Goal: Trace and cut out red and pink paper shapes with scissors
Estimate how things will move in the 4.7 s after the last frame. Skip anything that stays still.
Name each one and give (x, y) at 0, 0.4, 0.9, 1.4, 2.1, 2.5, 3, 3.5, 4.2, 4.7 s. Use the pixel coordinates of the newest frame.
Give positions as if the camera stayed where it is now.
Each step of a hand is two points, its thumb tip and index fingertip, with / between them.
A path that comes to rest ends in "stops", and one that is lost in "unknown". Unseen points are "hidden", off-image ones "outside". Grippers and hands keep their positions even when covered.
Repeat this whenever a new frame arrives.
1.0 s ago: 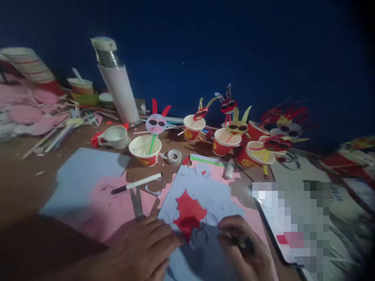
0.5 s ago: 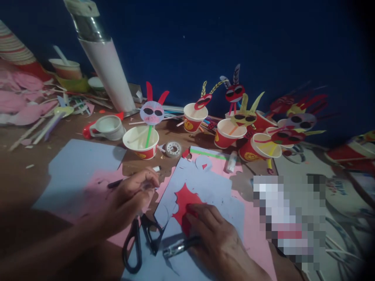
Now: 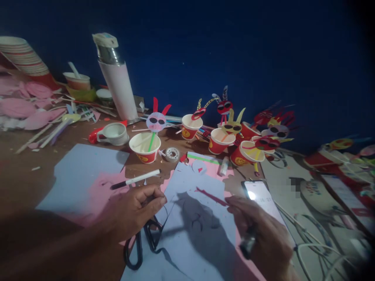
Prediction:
red paper cutout: (212, 197) (227, 217) (202, 223) (188, 227) (203, 196) (200, 186) (200, 186) (200, 186) (196, 185) (203, 186)
clear pen with black grip: (248, 240) (296, 222) (242, 198) (216, 206) (222, 202) (224, 217) (175, 243) (178, 252) (203, 176) (217, 172)
left hand: (164, 199)/(160, 209) (128, 181)/(122, 199) (158, 215)/(159, 220) (180, 215)/(173, 222) (156, 262)/(160, 232) (153, 250)/(158, 234) (147, 230)/(151, 232) (154, 218)/(164, 216) (171, 231)/(183, 228) (177, 236)/(181, 230)
right hand: (233, 210)/(227, 205) (254, 204)/(248, 208) (221, 201)/(221, 208) (202, 216)/(202, 217) (222, 201)/(219, 190) (220, 217)/(218, 205) (197, 248)/(192, 249) (196, 258)/(190, 254) (204, 184)/(206, 176) (213, 178)/(214, 178)

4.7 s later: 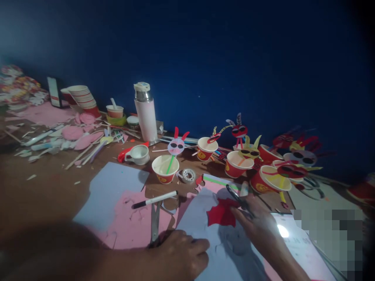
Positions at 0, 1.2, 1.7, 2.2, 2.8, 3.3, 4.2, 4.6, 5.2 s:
red paper cutout: (223, 213) (215, 249) (226, 243) (235, 238) (221, 241) (215, 248) (209, 232) (207, 228) (208, 229)
clear pen with black grip: (237, 198) (251, 234) (260, 230) (268, 226) (255, 239) (277, 256) (235, 228) (230, 226) (233, 230)
small clear round cap: hidden hidden hidden hidden hidden hidden hidden (173, 229) (183, 245)
left hand: (197, 271)/(200, 263) (193, 227)/(193, 222) (147, 227)/(152, 233) (155, 233)/(152, 247) (207, 231)/(205, 214) (187, 238)/(205, 246) unknown
right hand: (233, 204)/(234, 204) (234, 236)/(238, 250) unknown

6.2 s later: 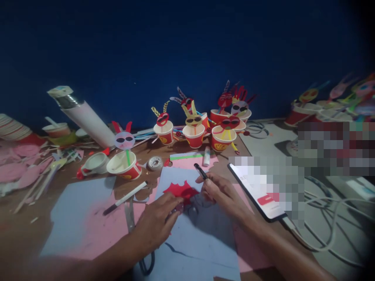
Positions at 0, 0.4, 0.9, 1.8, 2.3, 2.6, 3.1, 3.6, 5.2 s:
clear pen with black grip: (202, 173) (199, 173) (194, 201) (185, 222) (192, 232) (197, 207) (189, 180) (181, 188) (196, 181)
left hand: (178, 211)/(186, 202) (177, 208)/(185, 200) (179, 210)/(184, 206) (161, 204)/(175, 197) (163, 225)/(179, 207) (164, 225)/(181, 209) (161, 234)/(181, 208) (166, 222)/(181, 208) (127, 221)/(136, 226)
right hand: (205, 179)/(199, 187) (203, 179)/(199, 190) (192, 204)/(185, 209) (194, 219)/(180, 213) (196, 227)/(182, 217) (193, 214)/(181, 204) (195, 190)/(191, 190) (189, 195)/(188, 200) (202, 195)/(191, 181)

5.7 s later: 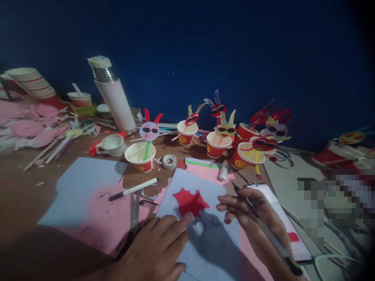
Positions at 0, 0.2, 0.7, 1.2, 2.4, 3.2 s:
clear pen with black grip: (265, 227) (259, 215) (233, 204) (195, 182) (190, 183) (220, 207)
left hand: (183, 261)/(192, 239) (187, 261)/(192, 235) (191, 266)/(192, 235) (180, 250)/(190, 240) (181, 259)/(188, 245) (189, 260)/(186, 254)
right hand: (243, 209)/(243, 194) (235, 201)/(231, 196) (225, 198)/(214, 203) (182, 191)/(187, 203) (181, 190)/(190, 200) (203, 205)/(202, 213)

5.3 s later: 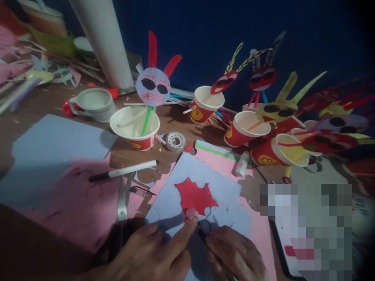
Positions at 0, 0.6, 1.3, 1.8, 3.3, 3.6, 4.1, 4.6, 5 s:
red paper cutout: (196, 197) (196, 197) (196, 197) (196, 197) (196, 197) (196, 197) (190, 197) (193, 198) (216, 190)
clear pen with black grip: hidden (255, 248) (219, 194) (203, 203) (256, 249) (252, 245) (225, 206) (227, 202) (347, 250)
small clear round cap: (192, 215) (192, 215) (192, 215) hidden (174, 207) hidden hidden hidden hidden
left hand: (176, 252)/(185, 250) (174, 251)/(182, 250) (175, 257)/(180, 250) (176, 266)/(181, 258) (177, 219)/(180, 214) (146, 212)/(163, 203) (166, 259)/(178, 264) unknown

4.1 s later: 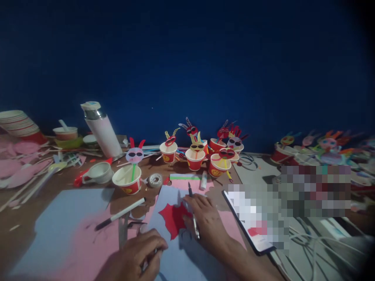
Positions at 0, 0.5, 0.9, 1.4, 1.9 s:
red paper cutout: (174, 219) (176, 218) (178, 198) (162, 203) (109, 185)
clear pen with black grip: (193, 212) (193, 208) (208, 194) (198, 199) (154, 216)
right hand: (188, 215)/(183, 201) (191, 208)/(184, 200) (193, 188)/(192, 180) (190, 199)/(184, 187) (184, 210)/(175, 205)

